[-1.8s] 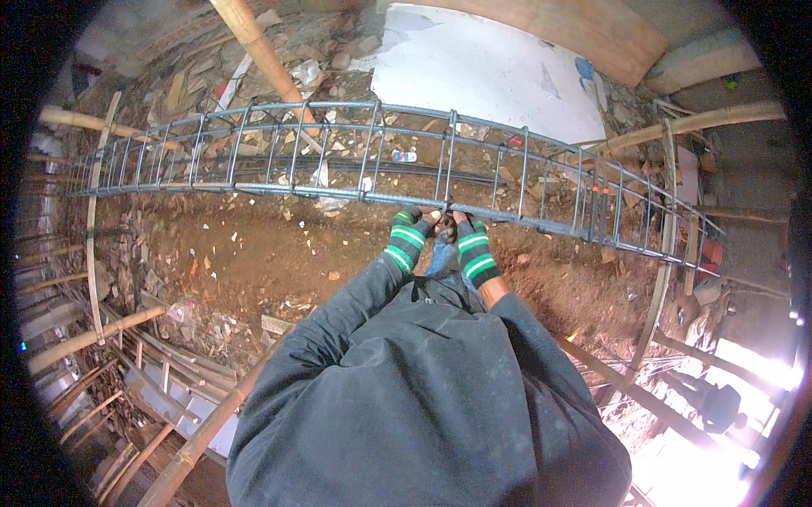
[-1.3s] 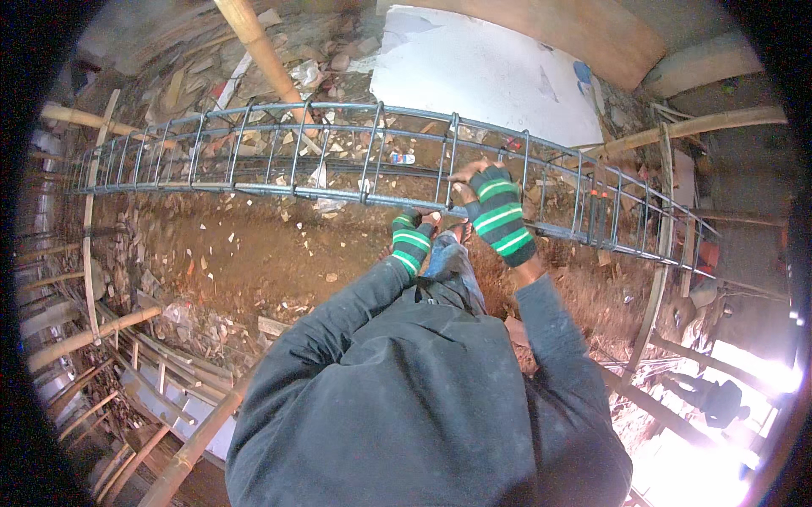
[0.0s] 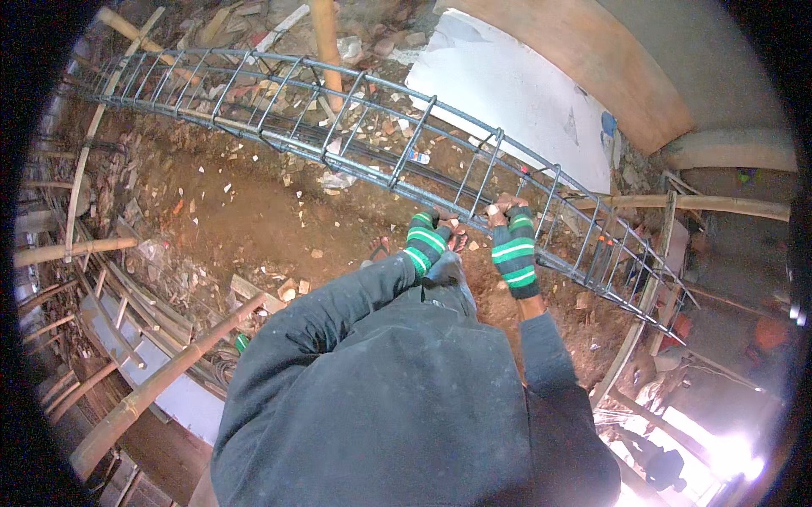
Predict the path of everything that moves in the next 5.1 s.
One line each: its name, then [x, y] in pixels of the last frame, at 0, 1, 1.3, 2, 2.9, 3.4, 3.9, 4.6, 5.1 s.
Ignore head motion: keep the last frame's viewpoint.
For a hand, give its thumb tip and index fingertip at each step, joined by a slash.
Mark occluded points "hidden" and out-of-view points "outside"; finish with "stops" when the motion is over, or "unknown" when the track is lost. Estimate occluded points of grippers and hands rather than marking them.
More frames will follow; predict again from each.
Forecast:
right hand: [494, 209]/[502, 204] [486, 223]/[483, 223] [465, 241]/[471, 233] [465, 203]/[469, 196] [482, 215]/[484, 205] [469, 224]/[463, 228] [465, 225]/[459, 228] [454, 234]/[454, 229] [460, 232]/[461, 228]

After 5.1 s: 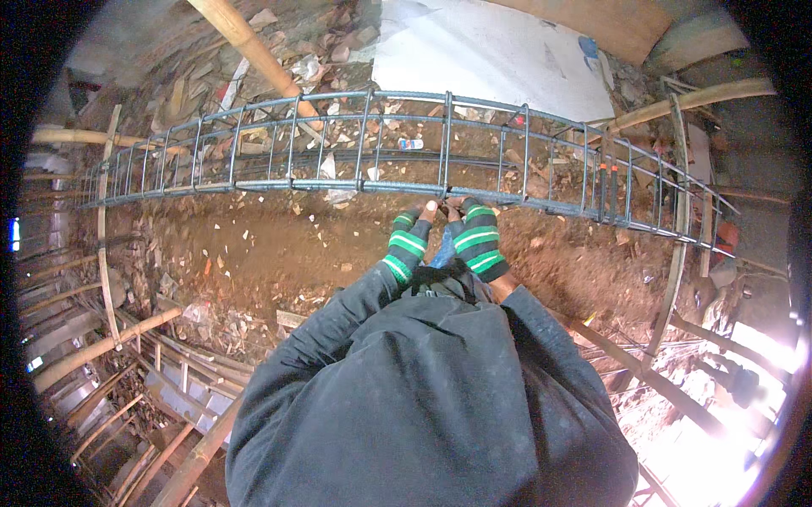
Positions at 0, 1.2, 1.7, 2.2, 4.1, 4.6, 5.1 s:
metal pincers with black and orange handles: [608, 177] [596, 167] [609, 173] [467, 248] [462, 245] [458, 240] [455, 232]
left hand: [430, 205]/[432, 213] [450, 188]/[437, 189] [452, 192]/[432, 190] [452, 193]/[434, 189] [451, 200]/[434, 191] [443, 236]/[444, 246] [471, 220]/[478, 235]
right hand: [450, 208]/[451, 204] [577, 178]/[597, 177] [598, 177]/[602, 178] [465, 263]/[461, 257] [457, 255]/[452, 260] [462, 246]/[452, 259] [453, 284]/[462, 259]

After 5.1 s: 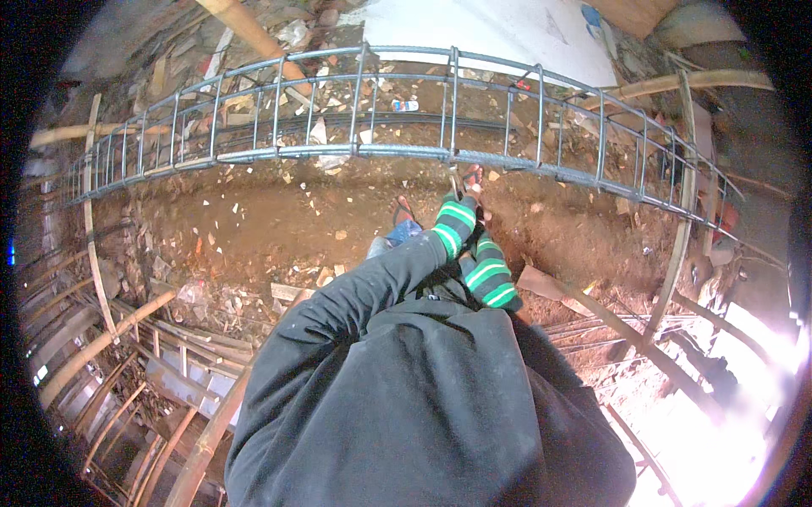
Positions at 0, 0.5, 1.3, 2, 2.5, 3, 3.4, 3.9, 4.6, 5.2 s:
metal pincers with black and orange handles: [459, 198] [446, 206] [455, 201] [468, 223] [451, 222] [476, 227] [488, 231] [515, 216] hidden hidden
left hand: [476, 185]/[483, 200] [469, 207]/[460, 221] [458, 206]/[460, 199] [466, 172]/[462, 197] [451, 176]/[453, 202] [488, 225]/[492, 205] [502, 229]/[514, 202] [525, 221]/[525, 202] [512, 234]/[524, 220] [496, 259]/[520, 215]
right hand: [458, 254]/[467, 227] [438, 254]/[441, 246] [465, 231]/[457, 218] [468, 237]/[453, 238] [441, 257]/[446, 255] [476, 228]/[473, 240] [501, 211]/[471, 236] [505, 229]/[492, 224] [511, 259]/[515, 242] [491, 258]/[483, 250]

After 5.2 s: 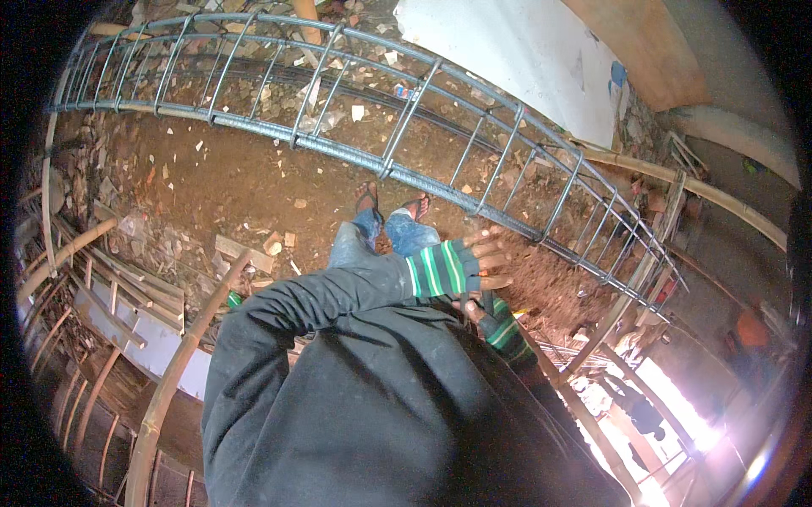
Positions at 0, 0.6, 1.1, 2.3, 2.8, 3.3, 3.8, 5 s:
metal pincers with black and orange handles: hidden [461, 257] [468, 271] [447, 261] [443, 250] [438, 249] [432, 241] [444, 246]
left hand: [474, 308]/[509, 280] [445, 294]/[488, 279] [471, 281]/[471, 271] [449, 275]/[466, 272] [431, 266]/[446, 247] [435, 273]/[453, 269] [448, 245]/[454, 239] [449, 177]/[430, 170]
right hand: [468, 302]/[460, 289] [448, 290]/[437, 292] [455, 298]/[458, 283] [451, 294]/[434, 293] [431, 281]/[450, 277] [432, 281]/[416, 285] [423, 270]/[426, 271] [425, 277]/[434, 250]

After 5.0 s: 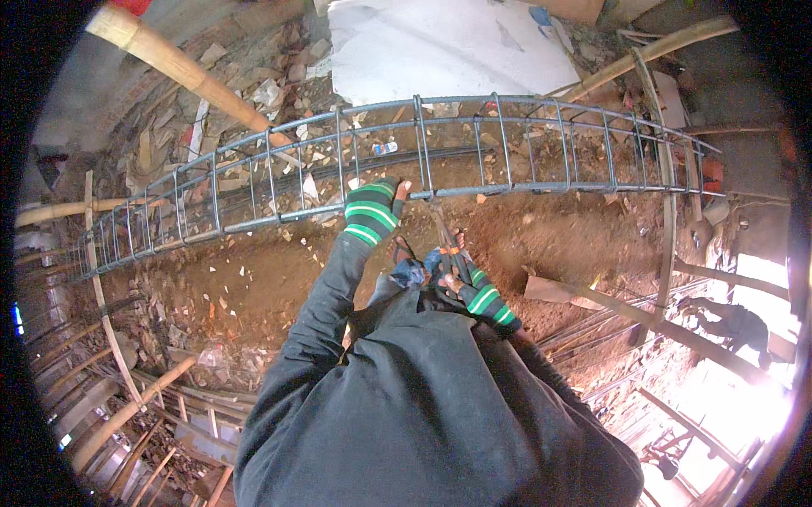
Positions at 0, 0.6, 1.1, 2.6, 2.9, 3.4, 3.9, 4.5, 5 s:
metal pincers with black and orange handles: [449, 246] [445, 248] [446, 247] [440, 248] [465, 248] [544, 243] [598, 171] [583, 140] [596, 143]
left hand: [408, 186]/[395, 190] [406, 188]/[395, 192] [401, 191]/[395, 184] [455, 266]/[472, 257] [414, 223]/[426, 198] [430, 162]/[417, 157] [428, 163]/[419, 161] [427, 155]/[419, 155] [420, 137]/[418, 142]
right hand: [445, 280]/[445, 254] [445, 275]/[439, 269] [447, 272]/[436, 273] [446, 279]/[442, 289] [456, 270]/[458, 259] [521, 254]/[524, 254] [587, 190]/[607, 175] [575, 164]/[595, 147] [581, 167]/[609, 153]

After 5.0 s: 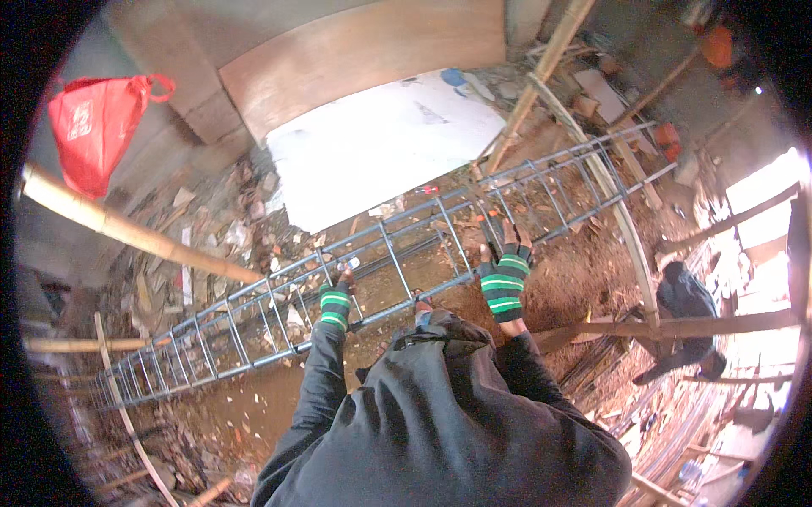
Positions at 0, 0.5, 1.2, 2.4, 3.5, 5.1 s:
left hand: [347, 270]/[349, 273] [324, 259]/[342, 269] [308, 257]/[317, 275] [315, 250]/[320, 268] [321, 243]/[325, 257] [626, 240]/[618, 261]
right hand: [486, 248]/[508, 221] [499, 367]/[508, 361] [645, 336]/[644, 333] [643, 313]/[637, 321] [674, 327]/[680, 323] [629, 325]/[630, 321]

